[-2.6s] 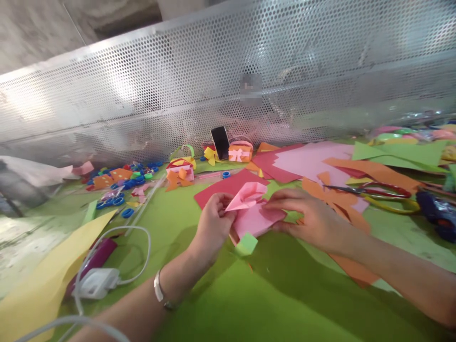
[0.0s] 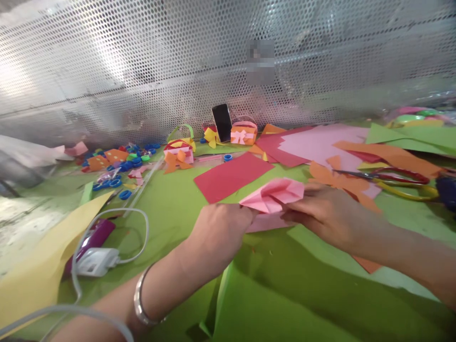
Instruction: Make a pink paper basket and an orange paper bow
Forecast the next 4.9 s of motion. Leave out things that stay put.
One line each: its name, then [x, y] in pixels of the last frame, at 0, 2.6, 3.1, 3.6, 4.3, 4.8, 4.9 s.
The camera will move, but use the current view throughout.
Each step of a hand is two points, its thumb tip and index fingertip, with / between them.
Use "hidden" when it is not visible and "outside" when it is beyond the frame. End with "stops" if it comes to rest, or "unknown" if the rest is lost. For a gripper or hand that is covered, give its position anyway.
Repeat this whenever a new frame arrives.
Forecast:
pink folded paper basket: [272, 202] [276, 202] [273, 201] [290, 221] [294, 213] [301, 210] [304, 211]
left hand: [232, 220]/[239, 231] [247, 226]/[252, 222] [237, 230]/[253, 220] [247, 232]/[259, 241] [250, 225]/[258, 235] [249, 227]/[262, 226] [245, 231]/[263, 223]

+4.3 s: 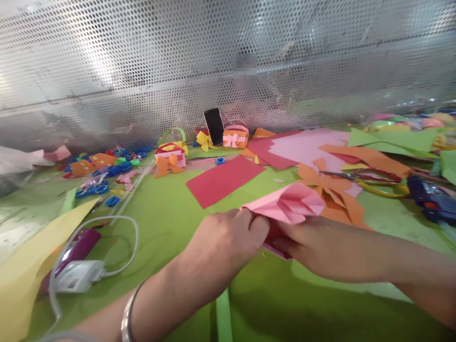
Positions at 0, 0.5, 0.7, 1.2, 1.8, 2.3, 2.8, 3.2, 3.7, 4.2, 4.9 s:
pink folded paper basket: [285, 215] [292, 211] [294, 212] [276, 202] [273, 199] [274, 197] [269, 208] [273, 208] [273, 212] [268, 204] [268, 207]
left hand: [244, 228]/[251, 238] [242, 231]/[255, 229] [239, 235]/[256, 226] [251, 238]/[255, 203] [248, 228]/[245, 208] [256, 227]/[245, 235] [261, 233]/[247, 250] [254, 227]/[249, 229] [252, 229]/[249, 220] [250, 226]/[249, 197] [241, 225]/[265, 225]
right hand: [282, 239]/[271, 248] [285, 234]/[266, 227] [290, 235]/[268, 226] [295, 220]/[255, 206] [311, 231]/[298, 217] [295, 228]/[305, 241] [280, 233]/[285, 252] [280, 229]/[310, 264] [289, 224]/[304, 252] [293, 223]/[305, 247] [283, 226]/[325, 249]

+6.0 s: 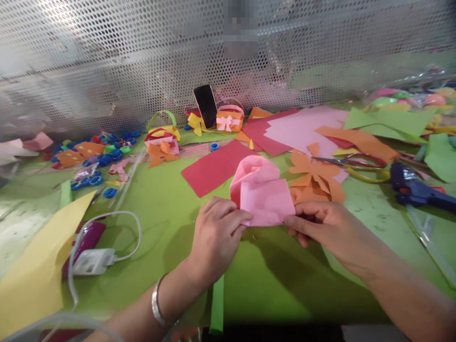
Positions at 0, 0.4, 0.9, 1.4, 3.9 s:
left hand: [246, 215]/[250, 218] [259, 222]/[262, 223] [264, 231]/[261, 236] [253, 221]/[253, 221] [253, 226]/[244, 234]

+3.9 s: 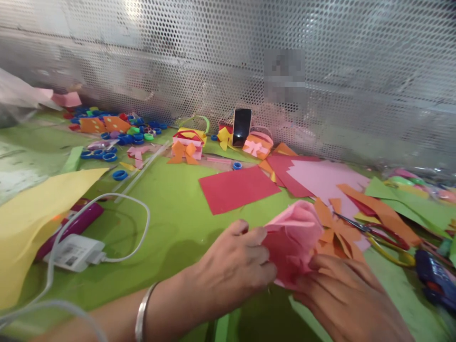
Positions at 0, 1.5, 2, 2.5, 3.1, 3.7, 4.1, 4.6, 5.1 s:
pink folded paper basket: [291, 243] [299, 241] [297, 252] [296, 249] [289, 243] [286, 233] [306, 249] [307, 258] [291, 241]
left hand: [273, 269]/[261, 275] [259, 256]/[253, 266] [249, 251]/[248, 268] [251, 248]/[252, 263] [262, 238]/[261, 246] [295, 273]/[288, 289] [354, 331]/[336, 303] [281, 253]/[279, 240] [275, 232]/[262, 239]

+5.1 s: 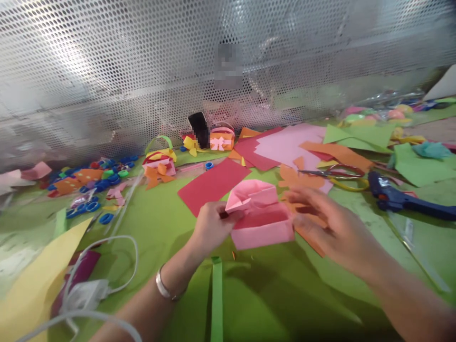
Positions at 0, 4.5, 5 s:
pink folded paper basket: [258, 215] [243, 205] [243, 205]
green paper strip: [217, 299] [283, 319] [270, 301]
left hand: [243, 213]/[237, 223] [280, 256]/[298, 261] [274, 252]/[277, 245]

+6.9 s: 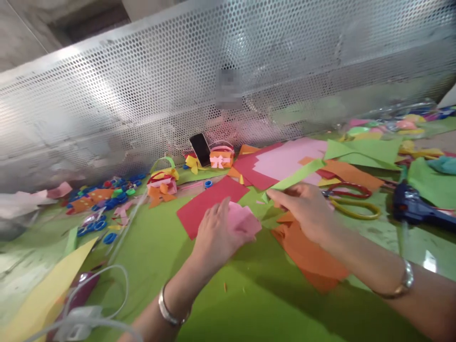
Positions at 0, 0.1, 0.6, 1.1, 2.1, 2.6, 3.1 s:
pink folded paper basket: [241, 221] [238, 221] [233, 207] [232, 208] [230, 207] [232, 207] [233, 210]
green paper strip: [294, 179] [289, 182] [297, 194] [297, 188] [298, 207] [289, 197] hidden
left hand: [244, 232]/[232, 202] [239, 236]/[233, 205] [238, 230]/[236, 206] [239, 231]/[238, 207] [242, 230]/[243, 207] stops
right hand: [267, 190]/[282, 205] [264, 195]/[279, 210] [267, 200]/[271, 208] [265, 200]/[274, 213] [258, 205]/[263, 212] [255, 210]/[261, 216] unknown

